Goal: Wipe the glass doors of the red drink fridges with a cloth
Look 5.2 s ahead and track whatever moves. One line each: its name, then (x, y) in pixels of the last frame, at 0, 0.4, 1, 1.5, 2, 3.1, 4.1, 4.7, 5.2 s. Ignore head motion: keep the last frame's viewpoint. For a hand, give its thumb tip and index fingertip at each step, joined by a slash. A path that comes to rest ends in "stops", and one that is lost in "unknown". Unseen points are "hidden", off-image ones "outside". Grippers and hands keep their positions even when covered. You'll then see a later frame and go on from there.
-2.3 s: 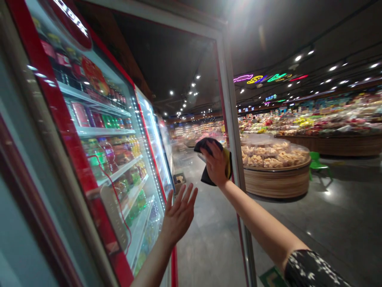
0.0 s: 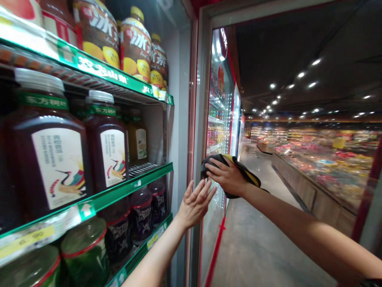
dark gray and yellow cloth: (232, 173) (230, 168) (242, 150) (279, 144) (305, 157) (360, 144) (339, 134) (323, 143) (307, 140)
left hand: (206, 199)/(217, 189) (209, 192)/(216, 180) (213, 182)/(222, 170) (229, 175)/(239, 162) (248, 171)/(259, 157) unknown
right hand: (212, 174)/(206, 173) (210, 167)/(204, 164) (226, 151)/(217, 147) (260, 138)/(251, 129) (289, 146)/(280, 133) (350, 133)/(348, 112) (328, 122)/(318, 107) (298, 133)/(285, 124) (285, 130)/(272, 124)

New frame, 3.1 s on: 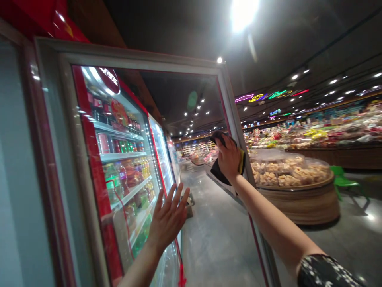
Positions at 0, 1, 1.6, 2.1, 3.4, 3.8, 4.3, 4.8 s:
dark gray and yellow cloth: (227, 159) (216, 157) (210, 166) (201, 168) (144, 177) (140, 185) (134, 168) (148, 152)
right hand: (220, 154)/(215, 141) (208, 149)/(200, 141) (195, 163)/(184, 159) (185, 164)/(174, 161) (104, 188)/(93, 194) (103, 201)/(93, 208) (102, 174)/(88, 175) (123, 151)/(111, 143)

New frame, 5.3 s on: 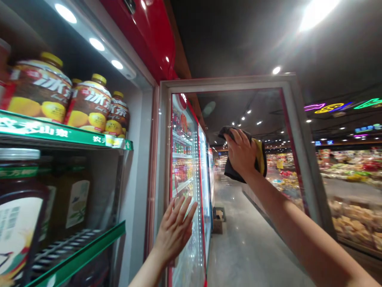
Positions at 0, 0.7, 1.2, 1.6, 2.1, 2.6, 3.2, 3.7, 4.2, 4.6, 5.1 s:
dark gray and yellow cloth: (245, 155) (259, 154) (285, 153) (286, 168) (285, 151) (255, 140) (220, 143) (200, 146) (193, 146) (191, 152) (193, 151)
left hand: (191, 221)/(197, 205) (223, 186)/(231, 171) (226, 185)/(234, 171) (225, 186)/(232, 170) (227, 187)/(232, 170) (226, 189)/(230, 172) (226, 192)/(229, 174) (226, 194)/(228, 181) (227, 195)/(228, 180) (210, 206)/(218, 192) (207, 208)/(215, 194)
right hand: (227, 146)/(221, 137) (245, 146)/(236, 136) (276, 141)/(272, 128) (281, 151)/(280, 137) (267, 140)/(259, 131) (236, 135)/(228, 127) (202, 139)/(194, 132) (175, 144)/(168, 138) (174, 146)/(159, 149) (173, 155)/(160, 161) (174, 152)/(160, 146)

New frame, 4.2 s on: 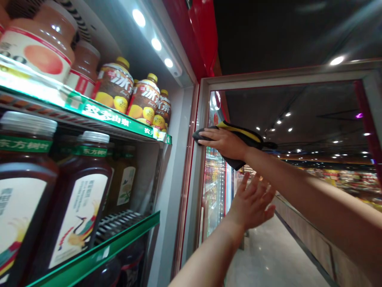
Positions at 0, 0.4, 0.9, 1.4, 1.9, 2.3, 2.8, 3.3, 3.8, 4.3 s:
dark gray and yellow cloth: (233, 143) (230, 149) (233, 148) (243, 127) (282, 117) (330, 125) (367, 102) outside outside outside
red-framed glass fridge door: (285, 182) (285, 182) (285, 182) (285, 182) (285, 182) (285, 182) (346, 174) outside outside hidden
left hand: (273, 206)/(275, 189) (250, 215)/(261, 201) (245, 216)/(258, 202) (245, 213)/(257, 200) (245, 209)/(259, 198) (247, 207)/(258, 194) (325, 207)/(351, 191) (371, 238)/(380, 208) outside unknown
right hand: (212, 141)/(197, 142) (210, 151)/(197, 155) (211, 147)/(198, 140) (223, 118)/(217, 109) (258, 109)/(256, 96) (303, 114)/(299, 101) (334, 100)/(330, 84) (377, 200)/(348, 183) outside outside

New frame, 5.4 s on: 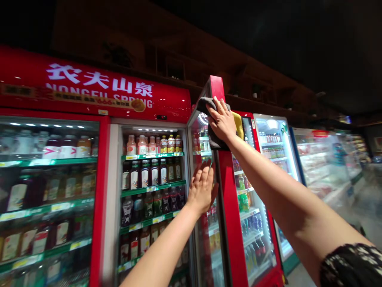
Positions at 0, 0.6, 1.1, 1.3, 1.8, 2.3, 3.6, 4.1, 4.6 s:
dark gray and yellow cloth: (221, 124) (219, 208) (198, 250) (178, 260) (148, 197) (136, 193) (125, 172) (134, 179) (165, 177)
red-framed glass fridge door: (212, 195) (213, 211) (186, 213) (179, 212) (156, 199) (156, 186) (162, 170) stops
left hand: (214, 184)/(214, 165) (206, 189)/(206, 171) (192, 198)/(177, 177) (171, 196)/(155, 178) (119, 199)/(111, 182) (107, 198)/(108, 183) (115, 199)/(114, 188) (121, 194)/(119, 184) (149, 188)/(147, 178)
right hand: (209, 119)/(207, 106) (218, 207)/(209, 197) (195, 260)/(194, 239) (175, 240)/(173, 219) (150, 188)/(142, 178) (124, 194)/(116, 192) (118, 171)/(111, 165) (125, 182)/(120, 175) (159, 178)/(156, 172)

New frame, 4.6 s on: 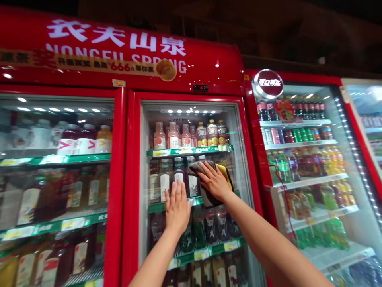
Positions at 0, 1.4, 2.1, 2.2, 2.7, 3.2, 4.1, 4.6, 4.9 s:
dark gray and yellow cloth: (212, 182) (263, 139) (273, 127) (276, 130) (274, 137) (280, 130) (295, 132) (288, 132) (280, 128)
left hand: (187, 200)/(184, 183) (268, 163)/(269, 149) (272, 148)/(276, 136) (272, 148)/(274, 136) (266, 152)/(270, 140) (269, 150)/(271, 139) (271, 149)/(270, 139) (270, 149)/(271, 138) (274, 145)/(273, 135)
right hand: (201, 182)/(195, 172) (255, 136)/(250, 129) (267, 123)/(262, 117) (270, 126)/(265, 121) (268, 136)/(261, 134) (273, 128)/(267, 124) (293, 119)/(284, 118) (283, 137)/(281, 127) (279, 133)/(274, 128)

